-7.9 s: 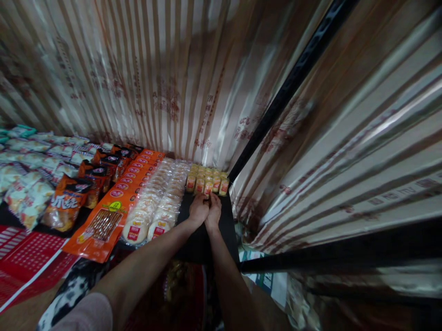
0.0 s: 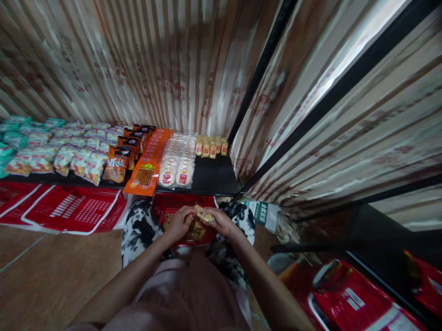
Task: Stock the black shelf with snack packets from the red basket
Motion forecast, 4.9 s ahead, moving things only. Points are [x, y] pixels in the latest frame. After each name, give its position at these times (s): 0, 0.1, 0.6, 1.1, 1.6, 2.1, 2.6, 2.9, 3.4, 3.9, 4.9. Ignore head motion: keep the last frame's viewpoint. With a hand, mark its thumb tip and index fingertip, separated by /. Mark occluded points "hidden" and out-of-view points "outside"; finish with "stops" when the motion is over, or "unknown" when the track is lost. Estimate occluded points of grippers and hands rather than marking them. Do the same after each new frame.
small yellow snack packet with red label: [205, 216] [205, 215] [201, 203] [204, 200] [206, 199] [205, 200] [206, 194] [209, 191] [215, 183] [219, 174] [225, 157]
left hand: [191, 216]/[198, 214] [190, 216]/[198, 213] [193, 211]/[198, 208] [196, 200]/[199, 202] [196, 194]/[201, 201] [200, 203]/[200, 200] [203, 203]/[201, 198] [206, 200]/[203, 195] [212, 190]/[211, 187] [214, 181]/[216, 176] unknown

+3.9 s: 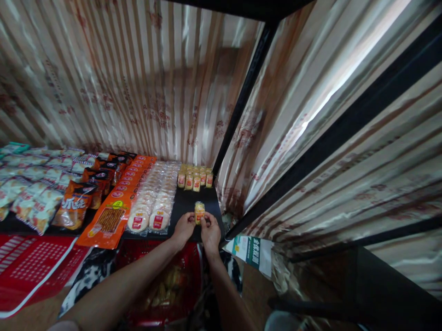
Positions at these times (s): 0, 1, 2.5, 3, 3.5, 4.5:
small yellow snack packet with red label: [200, 213] [208, 190] [210, 181] stops
right hand: [204, 218]/[202, 214] [207, 196]/[210, 189] [206, 194]/[204, 187] unknown

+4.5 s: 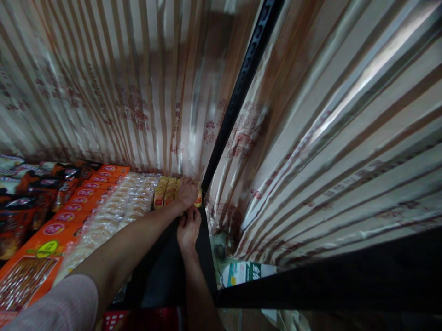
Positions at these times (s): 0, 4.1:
small yellow snack packet with red label: [198, 198] [190, 207]
left hand: [197, 189]/[199, 193] outside
right hand: [187, 219]/[186, 206] outside

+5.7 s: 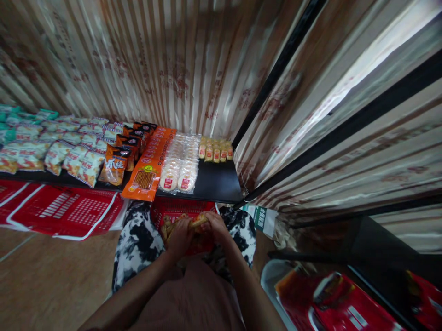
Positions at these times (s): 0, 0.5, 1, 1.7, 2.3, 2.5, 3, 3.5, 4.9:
small yellow snack packet with red label: [198, 222] [198, 216] [201, 216] [200, 217] [200, 215] [201, 214] [208, 206] stops
left hand: [191, 229]/[192, 221] [192, 226]/[193, 221] [195, 221]/[198, 220] [193, 216]/[195, 222] [195, 206]/[198, 221] [195, 204]/[198, 221] [205, 209]/[202, 215] [208, 210]/[205, 211] [210, 211]/[204, 209]

